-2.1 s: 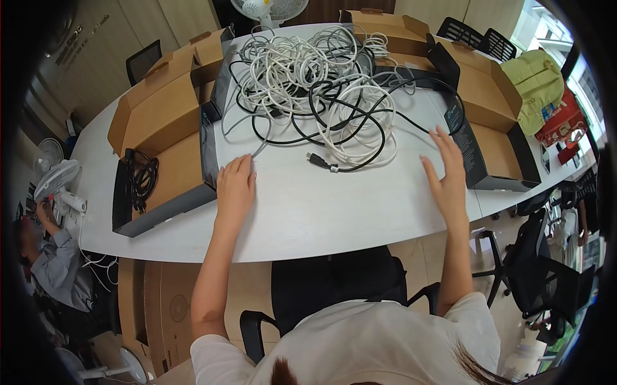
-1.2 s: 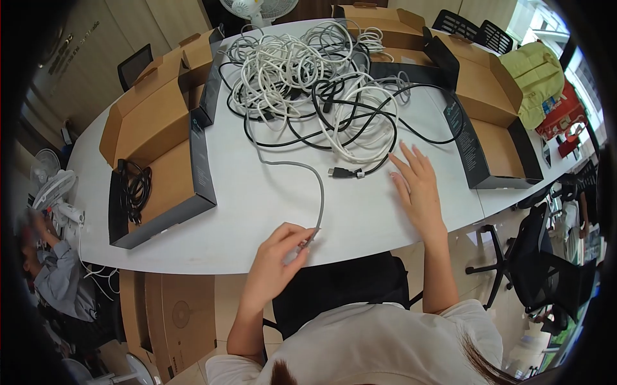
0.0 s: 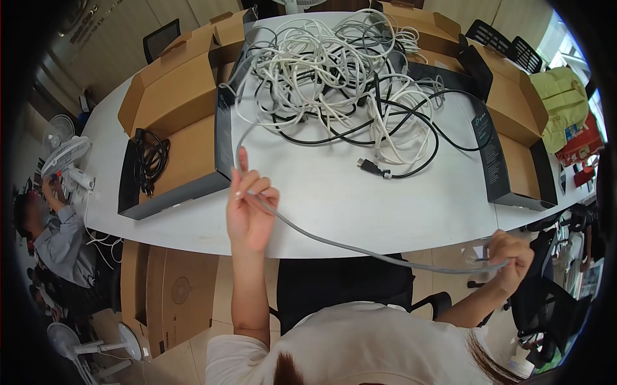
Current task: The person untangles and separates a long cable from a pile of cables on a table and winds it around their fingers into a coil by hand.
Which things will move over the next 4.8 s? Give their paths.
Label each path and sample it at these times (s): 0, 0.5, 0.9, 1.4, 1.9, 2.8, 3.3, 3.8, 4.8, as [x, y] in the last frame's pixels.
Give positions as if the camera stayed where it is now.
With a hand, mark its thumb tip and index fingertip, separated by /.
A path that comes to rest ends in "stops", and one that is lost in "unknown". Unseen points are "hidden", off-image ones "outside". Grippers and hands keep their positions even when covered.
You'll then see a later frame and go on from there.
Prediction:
long gray network cable: [241, 154] [202, 177] [193, 187] [225, 171] [240, 116] [166, 75] [95, 136] [77, 149] [170, 136]
left hand: [233, 172]/[244, 150] [180, 215]/[194, 218] [175, 281]/[199, 302] [223, 184]/[210, 151] [242, 102]/[251, 85] [144, 74]/[151, 68] [71, 156]/[78, 149] [56, 178]/[57, 162] [124, 130]/[166, 86]
right hand: [506, 263]/[493, 259] [507, 216]/[501, 212] [481, 201]/[477, 193] [383, 189]/[377, 179] [310, 166]/[298, 158] [342, 137]/[319, 107] [330, 124]/[311, 103] [311, 12]/outside unknown

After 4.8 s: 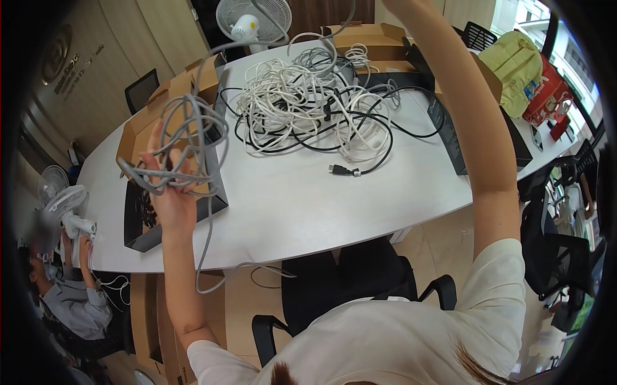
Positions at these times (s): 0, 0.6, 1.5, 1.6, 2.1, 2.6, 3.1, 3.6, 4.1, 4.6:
long gray network cable: [185, 144] [297, 168] [280, 200] [277, 200] [261, 187] [298, 164] [310, 171] [292, 192] [282, 202] [284, 203]
left hand: [146, 150]/[170, 122] [269, 146]/[306, 154] [265, 164]/[270, 184] [267, 167]/[268, 185] [250, 148]/[259, 170] [277, 137]/[292, 142] [284, 146]/[297, 153] [270, 168]/[279, 181] [263, 182]/[273, 195] [265, 180]/[275, 194]
right hand: outside [344, 177]/[350, 160] [349, 83]/[348, 75] [334, 89]/[332, 75] [339, 54]/[332, 43] outside [392, 37]/[400, 30] [368, 148]/[376, 140] [367, 154]/[370, 150] [375, 97]/[390, 102]

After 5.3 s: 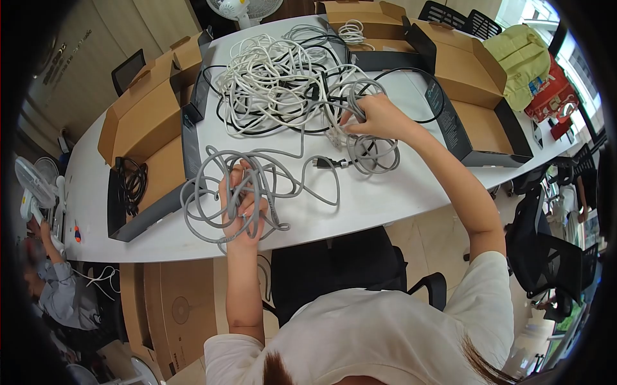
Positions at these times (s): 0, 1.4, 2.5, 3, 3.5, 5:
long gray network cable: [246, 193] [234, 174] [175, 200] [235, 258] [252, 247] [227, 211]
tangled pile of white and black cables: [287, 89] [287, 89] [287, 89] [287, 89] [287, 89] [271, 77]
left hand: [226, 175]/[233, 183] [208, 168]/[220, 156] [159, 187]/[168, 179] [209, 265]/[229, 259] [241, 236]/[241, 218] [216, 222]/[219, 224]
right hand: [349, 128]/[350, 125] [297, 60]/[318, 70] [216, 46]/[239, 75] [214, 211]/[228, 199] [212, 214]/[234, 200] [290, 130]/[293, 75]

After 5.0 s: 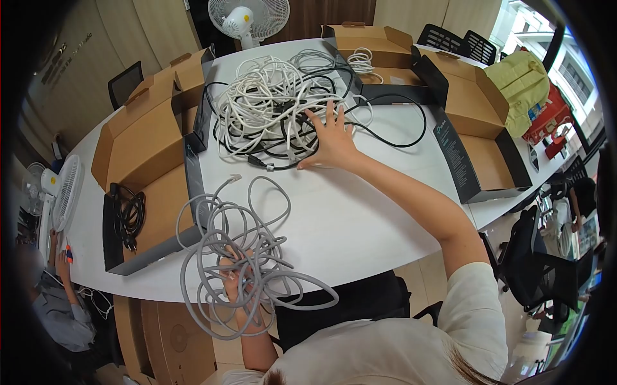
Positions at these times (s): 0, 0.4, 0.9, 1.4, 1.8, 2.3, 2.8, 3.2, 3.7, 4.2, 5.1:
long gray network cable: [243, 262] [244, 264] [242, 260] [247, 253] [288, 199] [343, 157] [344, 150] [346, 147] [371, 139] [381, 163] [379, 147]
tangled pile of white and black cables: [280, 108] [275, 99] [273, 93] [270, 86] [279, 87] stops
left hand: [232, 273]/[235, 274] [232, 276]/[236, 278] [227, 276]/[237, 278] [232, 260]/[240, 252] [278, 208]/[275, 192] [350, 161]/[346, 137] [327, 191]/[321, 157] [331, 314]/[315, 299] [270, 326]/[270, 331] [172, 236]/[187, 255] [292, 249]/[330, 254]
right hand: [303, 170]/[308, 111] [288, 149]/[301, 97] unknown

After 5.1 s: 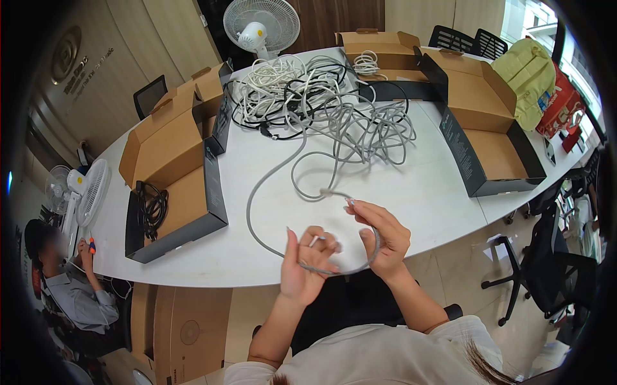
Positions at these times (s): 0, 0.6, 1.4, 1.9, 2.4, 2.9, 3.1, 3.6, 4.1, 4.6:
long gray network cable: [359, 133] [356, 143] [361, 142] [360, 143] [360, 153] [361, 156] [363, 164] [360, 171] stops
left hand: [285, 229]/[319, 233] [321, 251]/[328, 214] [324, 269]/[346, 256] [293, 286]/[326, 285] [174, 287]/[194, 276] [294, 242]/[290, 235] [318, 282]/[320, 278] [149, 283]/[134, 229] [302, 233]/[278, 196] [264, 224]/[276, 237]
right hand: [363, 223]/[356, 205] [368, 221]/[349, 217] [347, 241]/[339, 253] [319, 211]/[295, 197] [306, 244]/[311, 239] [343, 231]/[351, 223] [342, 241]/[365, 223] [313, 206]/[318, 200] [329, 208]/[322, 207] [372, 190]/[367, 158]

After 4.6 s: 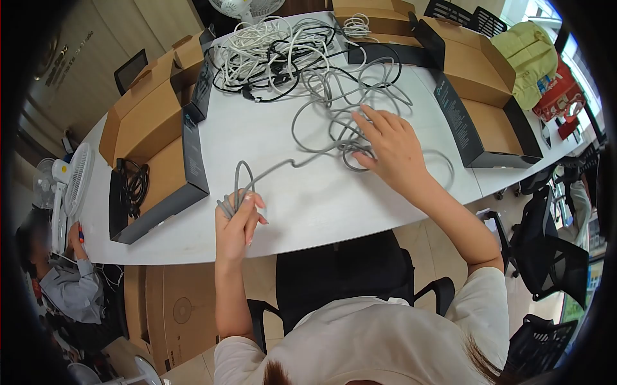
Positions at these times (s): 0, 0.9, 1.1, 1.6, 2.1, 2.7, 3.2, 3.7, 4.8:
long gray network cable: [347, 130] [299, 143] [300, 145] [305, 139] [320, 121] [306, 124] [304, 127] [296, 136] [261, 150]
left hand: [243, 191]/[257, 205] [177, 224]/[180, 237] [181, 221]/[184, 234] [212, 225]/[213, 245] [185, 231]/[188, 254] [228, 216]/[230, 233] [218, 188]/[224, 211] [124, 178]/[120, 189] [126, 198]/[127, 209]
right hand: [362, 153]/[357, 118] [391, 78]/[389, 81] [389, 94]/[385, 85] [318, 172]/[310, 170] [397, 85]/[399, 89] [382, 105]/[379, 92] [315, 164]/[323, 137] [368, 178]/[358, 173] [414, 85]/[413, 84]

